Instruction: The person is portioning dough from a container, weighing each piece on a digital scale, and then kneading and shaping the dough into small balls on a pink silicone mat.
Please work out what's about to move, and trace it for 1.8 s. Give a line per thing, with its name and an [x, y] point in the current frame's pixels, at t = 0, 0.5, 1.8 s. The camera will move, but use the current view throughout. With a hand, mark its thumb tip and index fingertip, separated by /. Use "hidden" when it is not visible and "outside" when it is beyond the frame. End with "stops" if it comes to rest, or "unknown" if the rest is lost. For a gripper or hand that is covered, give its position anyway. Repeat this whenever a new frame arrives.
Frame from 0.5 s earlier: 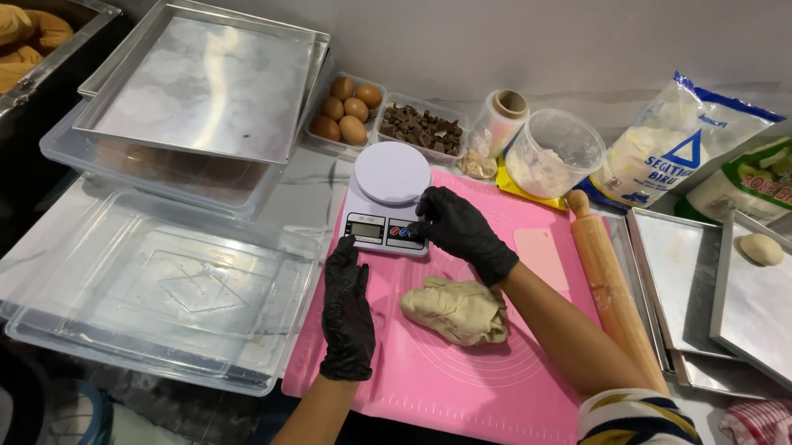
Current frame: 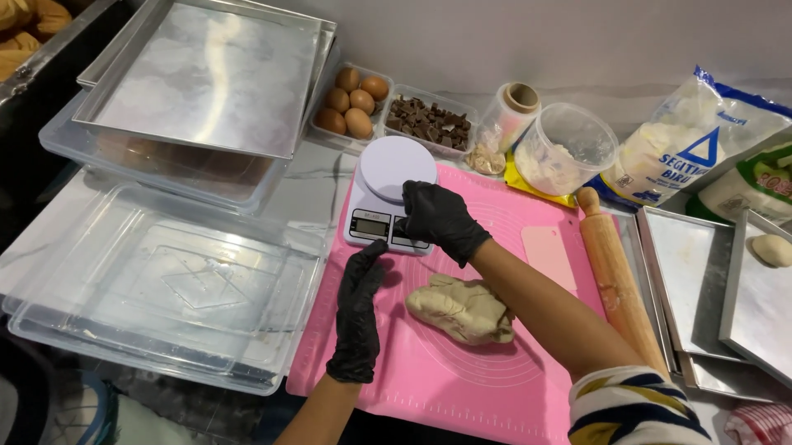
large lump of pale dough: [460, 310] [460, 310] [479, 308]
left hand: [378, 268]/[381, 247] [403, 309]/[384, 260] [456, 326]/[466, 285]
right hand: [402, 222]/[413, 208] [428, 246]/[438, 219] [489, 270]/[508, 267]

